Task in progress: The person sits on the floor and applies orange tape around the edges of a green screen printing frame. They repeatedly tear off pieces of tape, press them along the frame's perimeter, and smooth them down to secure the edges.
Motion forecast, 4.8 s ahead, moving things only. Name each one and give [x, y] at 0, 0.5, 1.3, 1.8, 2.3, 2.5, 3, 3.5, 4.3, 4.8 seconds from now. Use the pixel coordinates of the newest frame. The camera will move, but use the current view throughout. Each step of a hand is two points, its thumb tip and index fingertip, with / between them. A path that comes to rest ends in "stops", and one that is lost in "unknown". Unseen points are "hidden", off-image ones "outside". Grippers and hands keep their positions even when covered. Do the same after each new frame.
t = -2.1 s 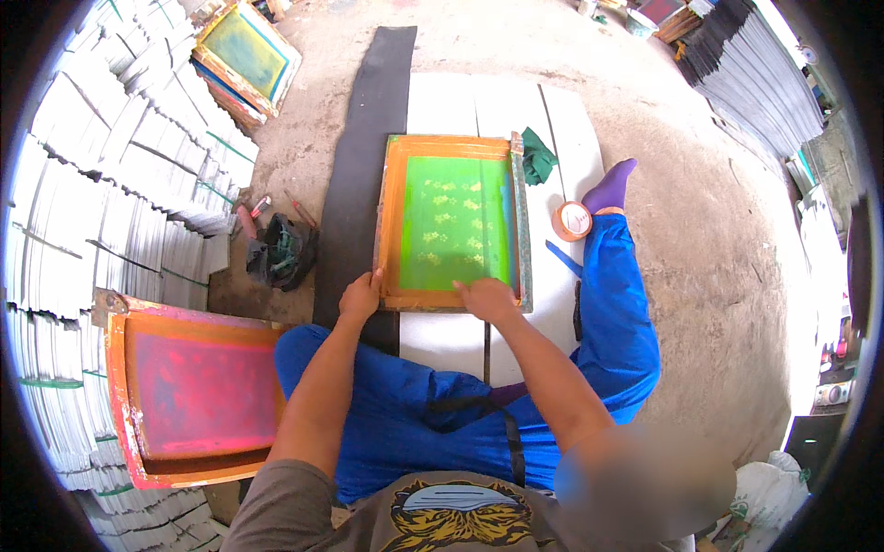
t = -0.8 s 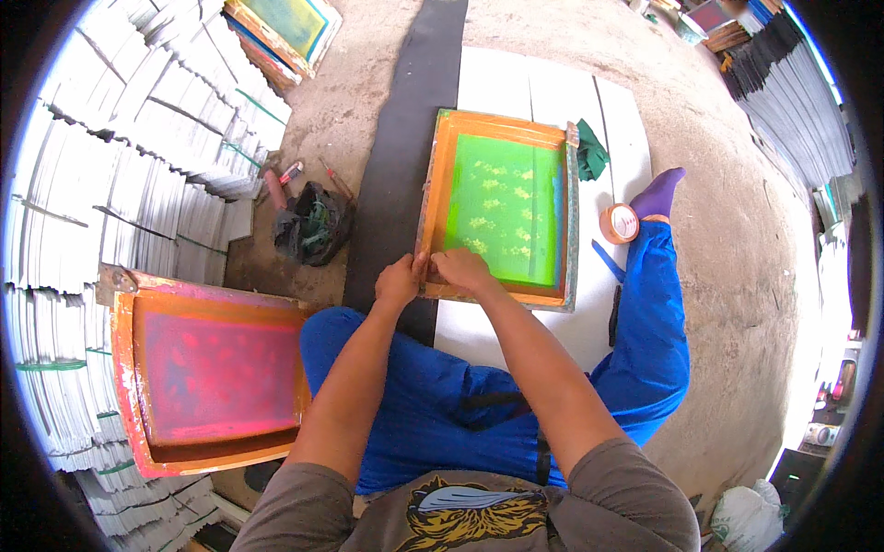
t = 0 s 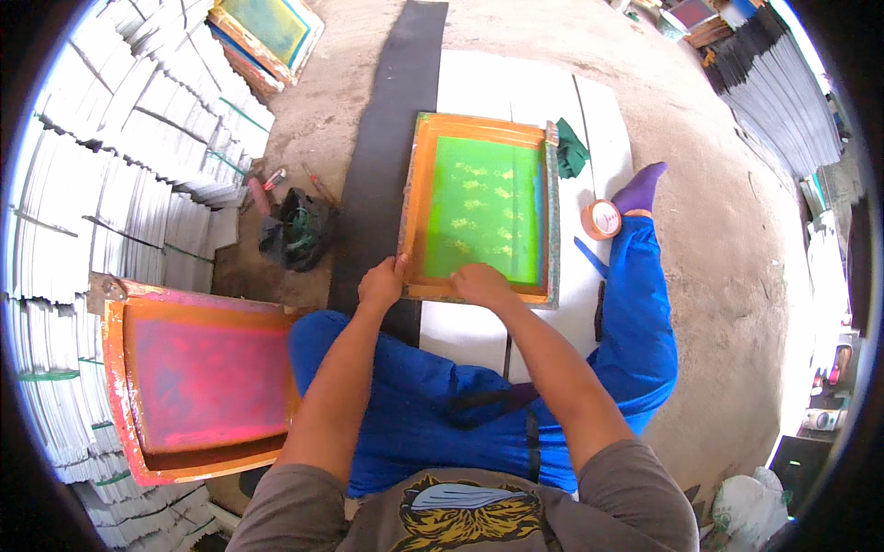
green screen printing frame: [482, 208] [482, 209] [459, 221] [452, 214] [465, 233] [464, 233] [458, 235] [481, 233] stops
orange tape roll: [601, 219] [601, 219] [601, 219] [601, 219] [601, 219] [601, 219] [598, 218] [555, 235] [532, 292] [526, 302]
left hand: [404, 257]/[396, 267] [411, 275]/[389, 265] [387, 264]/[359, 261] [367, 240]/[350, 249] [365, 232]/[352, 225] [366, 232]/[355, 222] [364, 240]/[352, 230] [533, 238]/[524, 200] [505, 265]/[497, 263] [495, 277]/[493, 275]
right hand: [452, 277]/[465, 283] [537, 244]/[559, 236] [523, 228]/[546, 215] [554, 210]/[558, 205] [559, 260]/[568, 265] [560, 249]/[565, 253] [587, 236]/[593, 231] [553, 266]/[562, 250] [533, 302]/[540, 279] [524, 316]/[530, 276]

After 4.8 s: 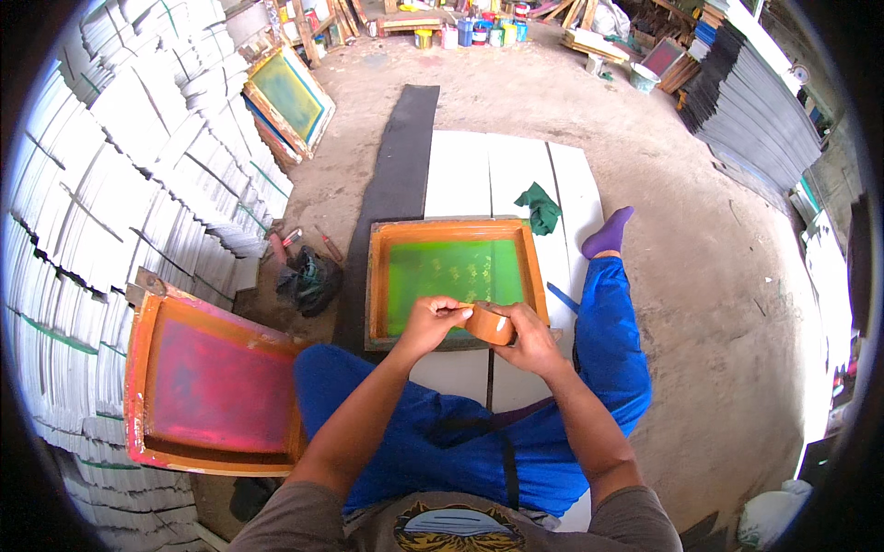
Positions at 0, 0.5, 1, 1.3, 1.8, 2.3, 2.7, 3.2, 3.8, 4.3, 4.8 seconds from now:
orange tape roll: [490, 324] [507, 328] [553, 337] [547, 355] [544, 347] [553, 352] [547, 366] [552, 326] [575, 322] [571, 316] [563, 315]
strip of orange tape: hidden [471, 322] [458, 326] [462, 336] [460, 325] [462, 334] [458, 336] [456, 326] [467, 325] stops
left hand: [469, 311]/[468, 311] [459, 314]/[454, 318] [376, 317]/[371, 323] [385, 321]/[381, 328] [383, 302]/[379, 305] [378, 311]/[374, 317] [379, 312]/[375, 317] [375, 317]/[372, 321] [374, 319]/[370, 321] [373, 316]/[365, 314] [374, 315]/[367, 311]
right hand: [495, 344]/[496, 307] [511, 345]/[500, 309] [561, 342]/[559, 321] [547, 356]/[549, 337] [546, 358]/[555, 340] [549, 362]/[561, 343] [545, 368]/[552, 363] [547, 348]/[557, 324] [571, 344]/[577, 319] [566, 335]/[566, 316] [552, 336]/[556, 311]

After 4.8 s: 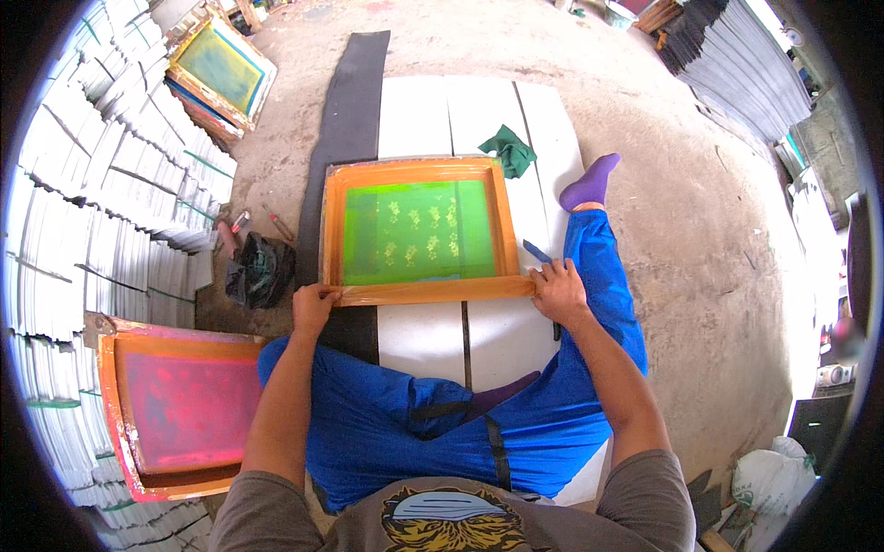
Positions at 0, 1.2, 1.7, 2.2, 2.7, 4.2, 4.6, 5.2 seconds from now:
orange tape roll: [544, 286] [548, 288] [548, 288] [548, 288] [548, 288] [551, 207] [540, 204] [540, 204]
blue utility knife: [537, 253] [533, 239] [545, 265] [526, 286] [522, 290] [553, 211] [537, 237] [539, 251]
strip of orange tape: [432, 290] [430, 291] [431, 290] [430, 289] [430, 290] [416, 283] [415, 288] [408, 273]
left hand: [337, 294]/[329, 290] [337, 293]/[326, 293] [336, 295]/[326, 292] [337, 292]/[328, 291] [338, 294]/[328, 291] [320, 274]/[314, 277] [316, 276]/[311, 279] [317, 265]/[309, 266]
right hand: [534, 299]/[536, 271] [545, 244]/[545, 239] [541, 279]/[552, 265] [533, 293]/[529, 279] [530, 304]/[526, 283] [544, 222]/[557, 211] [527, 243]/[544, 234] [494, 276]/[498, 270]

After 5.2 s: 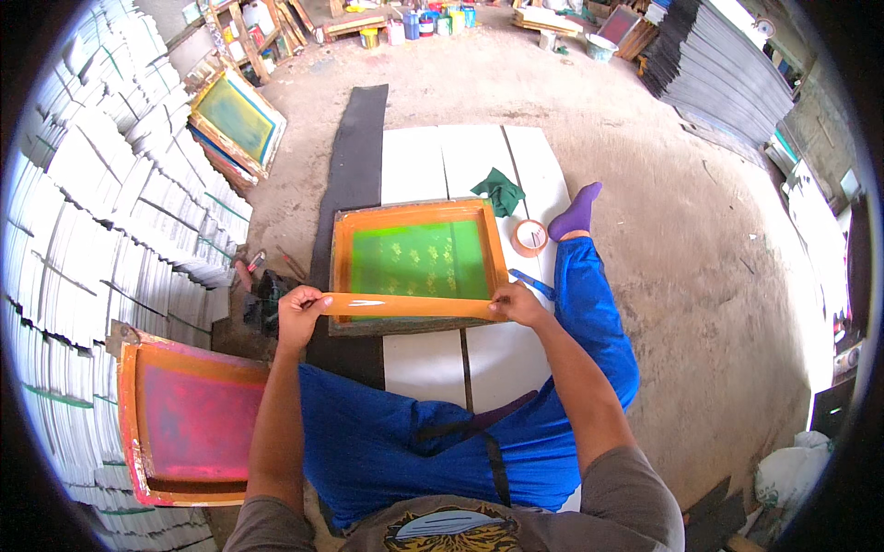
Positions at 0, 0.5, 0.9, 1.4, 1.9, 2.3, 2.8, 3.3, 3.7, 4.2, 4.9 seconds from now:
strip of orange tape: [410, 306] [419, 305] [431, 318] [429, 334] [424, 321] [428, 321] [425, 326] [426, 334] [429, 352] [428, 346] [428, 335]
left hand: [328, 299]/[321, 299] [330, 301]/[324, 301] [351, 311]/[346, 313] [342, 333]/[338, 329] [339, 327]/[338, 323] [341, 323]/[340, 325] [336, 331]/[335, 332] [341, 334]/[334, 330] [340, 356]/[336, 351] [346, 352]/[345, 347] [340, 340]/[342, 334]
right hand: [490, 308]/[495, 303] [510, 305]/[515, 301] [511, 318]/[518, 318] [524, 329]/[528, 327] [520, 307]/[523, 306] [520, 311]/[521, 306] [517, 317]/[521, 315] [518, 327]/[516, 323] [527, 345]/[524, 342] [523, 337]/[519, 336] [525, 329]/[519, 325]

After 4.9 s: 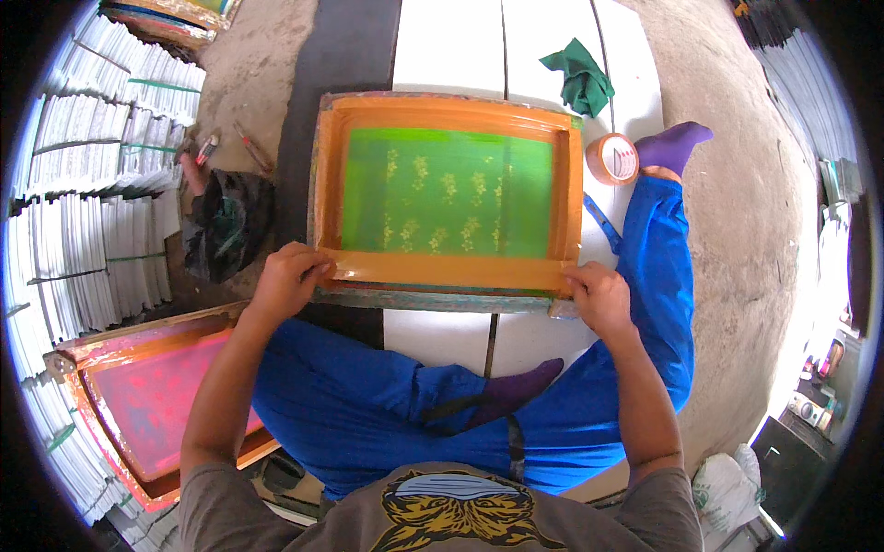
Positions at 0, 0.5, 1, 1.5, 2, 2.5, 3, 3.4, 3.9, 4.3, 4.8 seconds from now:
left hand: [321, 268]/[324, 260] [322, 268]/[321, 259] [319, 283]/[326, 279] [325, 284]/[330, 277] [325, 282]/[327, 278] [321, 275]/[326, 271] [323, 284]/[327, 279] [319, 290]/[329, 282] [321, 286]/[323, 285] stops
right hand: [575, 281]/[568, 273] [577, 276]/[570, 268] [562, 297]/[552, 290] [560, 295]/[552, 288] [563, 295]/[555, 283] [568, 285]/[561, 274] [559, 297]/[552, 285] [557, 298]/[553, 288] [557, 298]/[556, 293] stops

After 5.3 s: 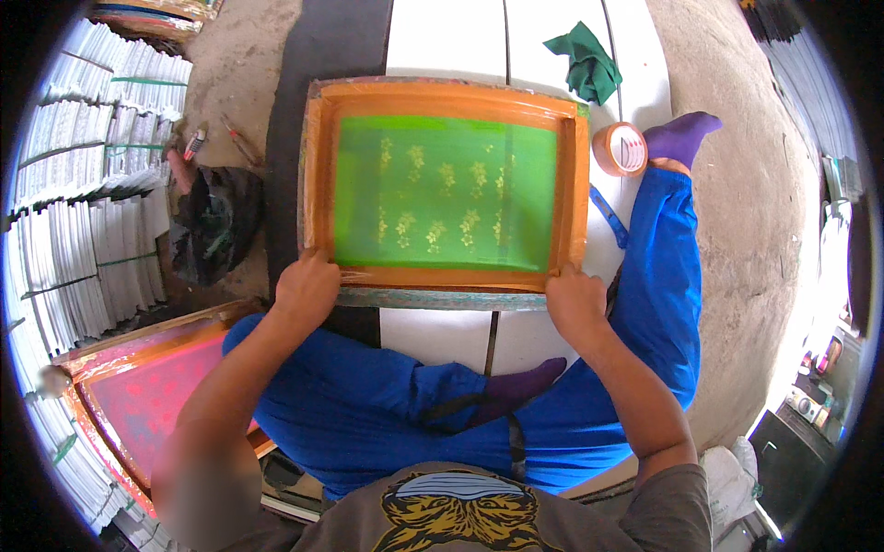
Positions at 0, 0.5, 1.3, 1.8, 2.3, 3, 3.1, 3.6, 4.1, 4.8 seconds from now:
left hand: [324, 280]/[323, 280] [324, 277]/[321, 275] [384, 307]/[377, 273] [370, 309]/[356, 271] [359, 308]/[352, 267] [321, 244]/[308, 219] [312, 233]/[302, 209] [316, 230]/[307, 203] [318, 226]/[309, 198] [335, 237]/[326, 210]
right hand: [560, 293]/[558, 291] [560, 289]/[559, 287] [540, 278]/[542, 274] [550, 273]/[551, 266] [546, 279]/[545, 272] [495, 269]/[499, 266] [465, 267]/[471, 266] [351, 263]/[360, 259] [341, 278]/[350, 277] [487, 267]/[503, 273]

